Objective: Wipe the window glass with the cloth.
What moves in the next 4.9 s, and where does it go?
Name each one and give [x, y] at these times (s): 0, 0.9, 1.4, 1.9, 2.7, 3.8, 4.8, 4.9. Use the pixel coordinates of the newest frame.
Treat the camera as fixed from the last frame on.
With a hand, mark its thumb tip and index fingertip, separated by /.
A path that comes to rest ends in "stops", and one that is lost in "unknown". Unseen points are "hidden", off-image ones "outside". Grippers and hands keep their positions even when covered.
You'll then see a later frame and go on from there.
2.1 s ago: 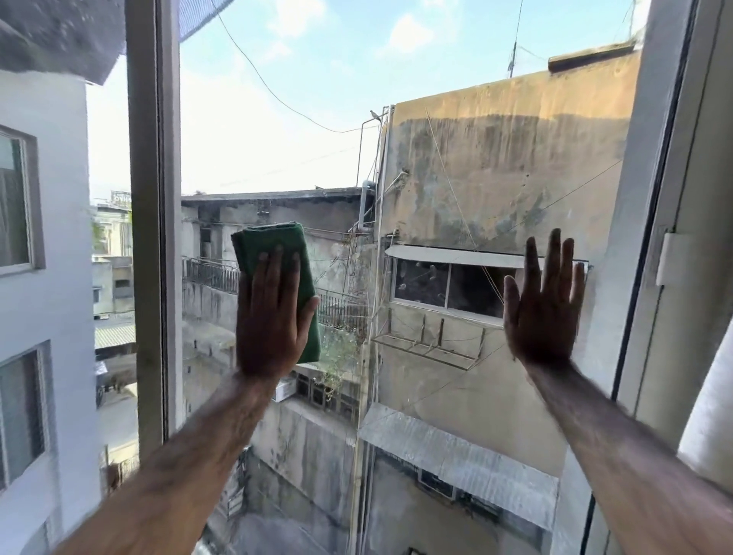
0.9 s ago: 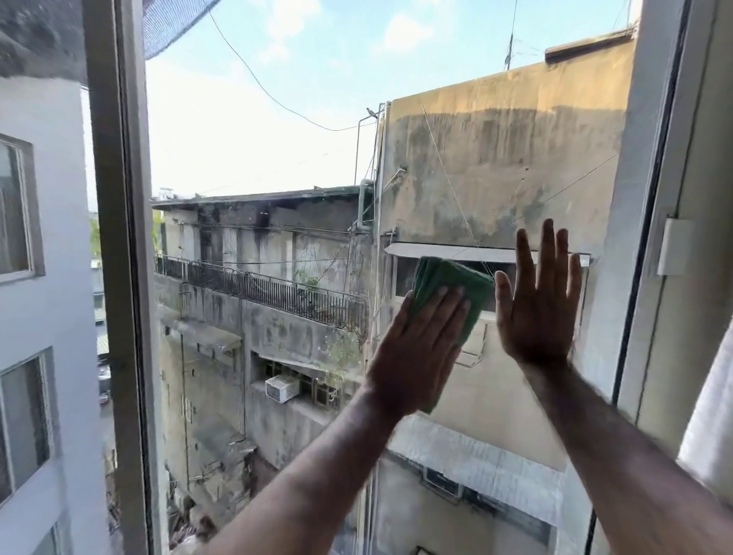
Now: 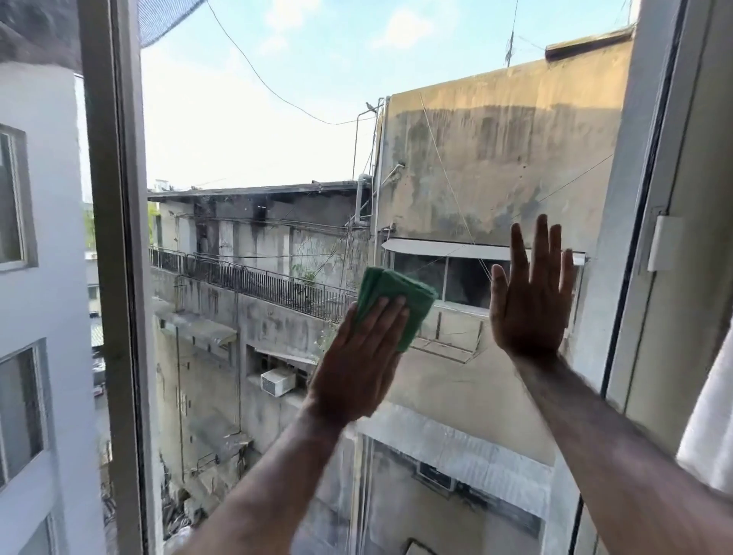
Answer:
folded green cloth: [380, 333] [294, 331] [433, 243] [217, 243] [199, 280] [310, 154] [355, 303] [356, 305]
left hand: [392, 350]/[395, 307] [312, 339]/[306, 299] [459, 259]/[467, 210] [242, 240]/[210, 202] [230, 277]/[201, 239] [323, 153]/[303, 106] [354, 256]/[361, 220] [343, 251]/[362, 230]

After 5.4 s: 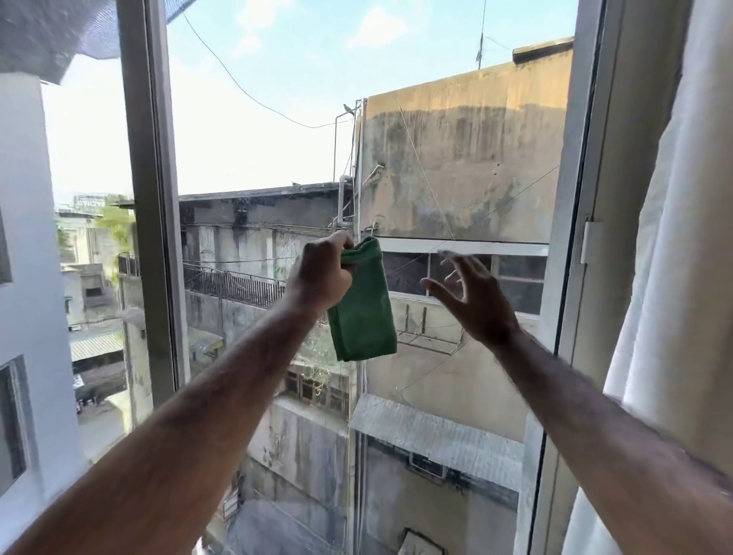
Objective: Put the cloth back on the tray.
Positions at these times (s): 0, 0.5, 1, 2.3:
folded green cloth: [362, 301] [350, 324] [339, 448] outside
left hand: [343, 267]/[347, 245] [306, 308]/[290, 296] [280, 453]/[282, 444] outside
right hand: [426, 283]/[445, 251] [398, 324]/[391, 318] [382, 435]/[384, 434] outside

